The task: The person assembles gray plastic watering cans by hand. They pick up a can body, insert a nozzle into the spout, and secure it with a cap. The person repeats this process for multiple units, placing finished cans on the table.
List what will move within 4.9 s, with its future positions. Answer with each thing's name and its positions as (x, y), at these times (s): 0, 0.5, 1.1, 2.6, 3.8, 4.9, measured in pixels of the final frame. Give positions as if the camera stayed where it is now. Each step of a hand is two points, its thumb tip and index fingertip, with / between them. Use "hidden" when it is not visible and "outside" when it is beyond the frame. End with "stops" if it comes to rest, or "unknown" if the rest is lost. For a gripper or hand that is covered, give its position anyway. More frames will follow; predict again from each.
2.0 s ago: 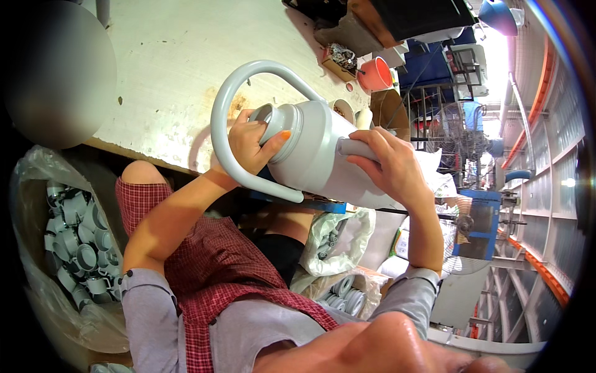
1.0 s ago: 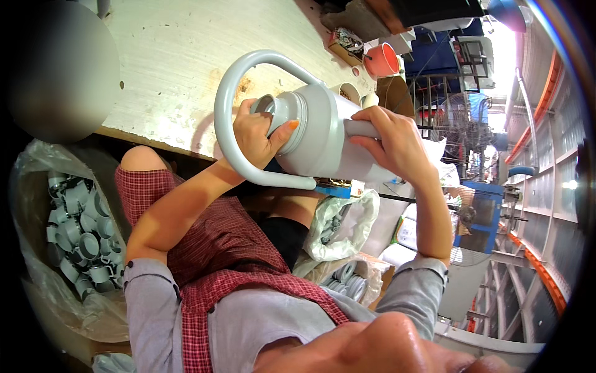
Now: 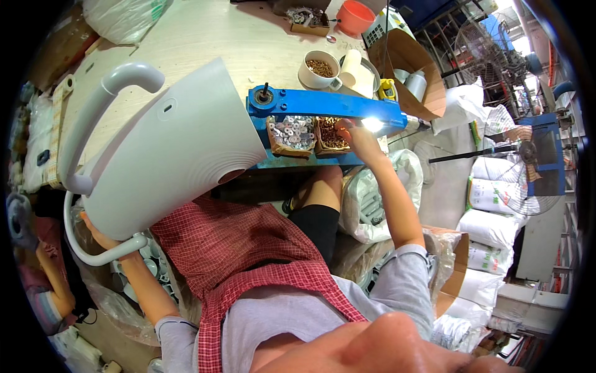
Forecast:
gray plastic jug with loop handle: (172, 149) (168, 159) (174, 157) (174, 146) (188, 147) (214, 124)
left hand: (85, 214)/(94, 196) (87, 226)/(100, 208) (93, 222)/(105, 206) (92, 220)/(101, 198) (97, 204)/(111, 189) (111, 150)/(134, 154)
right hand: (340, 135)/(341, 128) (335, 136)/(333, 132) (270, 82)/(276, 84) (263, 87)/(276, 84) (286, 93)/(282, 75) (269, 65)/(265, 37)

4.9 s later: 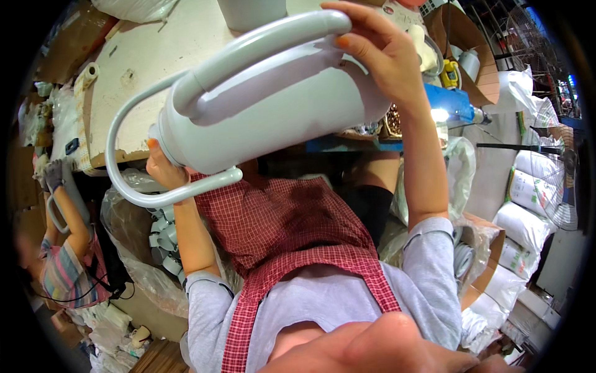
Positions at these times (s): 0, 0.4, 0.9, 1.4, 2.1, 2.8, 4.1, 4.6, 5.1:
gray plastic jug with loop handle: (270, 107) (273, 107) (260, 109) (227, 97) (206, 141) (288, 199) (86, 115) stops
gray plastic jug with loop handle: (251, 11) (251, 11) (251, 11) (251, 11) (251, 11) (251, 11) outside (206, 199) (269, 275)
round gray base cap: hidden hidden hidden (418, 311) (407, 304) (440, 335) hidden hidden hidden
left hand: (146, 139)/(173, 139) (145, 134)/(170, 132) (140, 137)/(158, 130) (137, 135)/(145, 120) (169, 161)/(184, 141) (172, 200)/(187, 184) (37, 89)/(39, 95) (187, 196)/(180, 190) (151, 215)/(193, 168)
right hand: (340, 41)/(331, 7) (345, 61)/(335, 27) (344, 67)/(344, 34) (319, 72)/(327, 45) (384, 303)/(403, 296) (379, 261)/(420, 233) outside outside/(198, 17) (259, 162)/(250, 122)

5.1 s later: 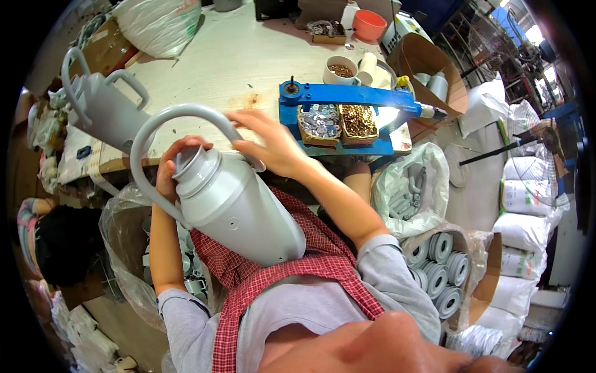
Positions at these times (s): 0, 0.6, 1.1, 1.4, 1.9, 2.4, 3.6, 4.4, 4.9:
gray plastic jug with loop handle: (238, 207) (248, 193) (245, 189) (250, 192) (227, 219) (230, 214) (320, 106) (333, 118) (290, 114)
left hand: (160, 164)/(196, 145) (191, 158)/(211, 125) (195, 151)/(195, 132) (199, 172)/(188, 154) (147, 197)/(157, 195) (148, 190)/(154, 203) (230, 102)/(245, 104) (246, 106)/(259, 111) (210, 105)/(226, 102)
right hand: (242, 142)/(239, 116) (362, 123)/(364, 119) (304, 79)/(305, 77) (299, 81)/(301, 78) (325, 118)/(323, 110) (326, 121)/(325, 117) (387, 130)/(388, 123) (397, 138)/(399, 130) (409, 186)/(417, 185)

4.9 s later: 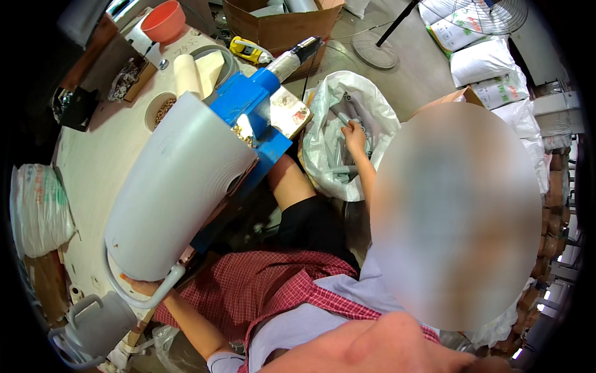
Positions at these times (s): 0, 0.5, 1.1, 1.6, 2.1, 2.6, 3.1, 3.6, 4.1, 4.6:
gray plastic jug with loop handle: (177, 186) (179, 196) (183, 178) (152, 220) (142, 241) (142, 240) (142, 240) (142, 229) (157, 266) (168, 281)
curved gray side handle: (348, 126) (359, 136) (185, 189) (122, 181) (111, 228) (112, 224) (113, 222) (109, 218) (105, 269) (114, 292)
left hand: (123, 276)/(128, 254) (125, 277)/(125, 263) (140, 241)/(149, 232) (132, 249)/(152, 243) (132, 246)/(153, 243) (133, 248)/(153, 244) (131, 251)/(153, 244) (135, 249)/(148, 238) (150, 350)/(148, 335) (166, 362)/(159, 345)
right hand: (343, 126)/(350, 117) (358, 149)/(360, 140) (201, 197)/(161, 189) (131, 181)/(110, 160) (120, 231)/(97, 220) (121, 226)/(99, 218) (121, 227)/(101, 215) (118, 230)/(100, 208) (191, 196)/(181, 190) (236, 140)/(233, 133)

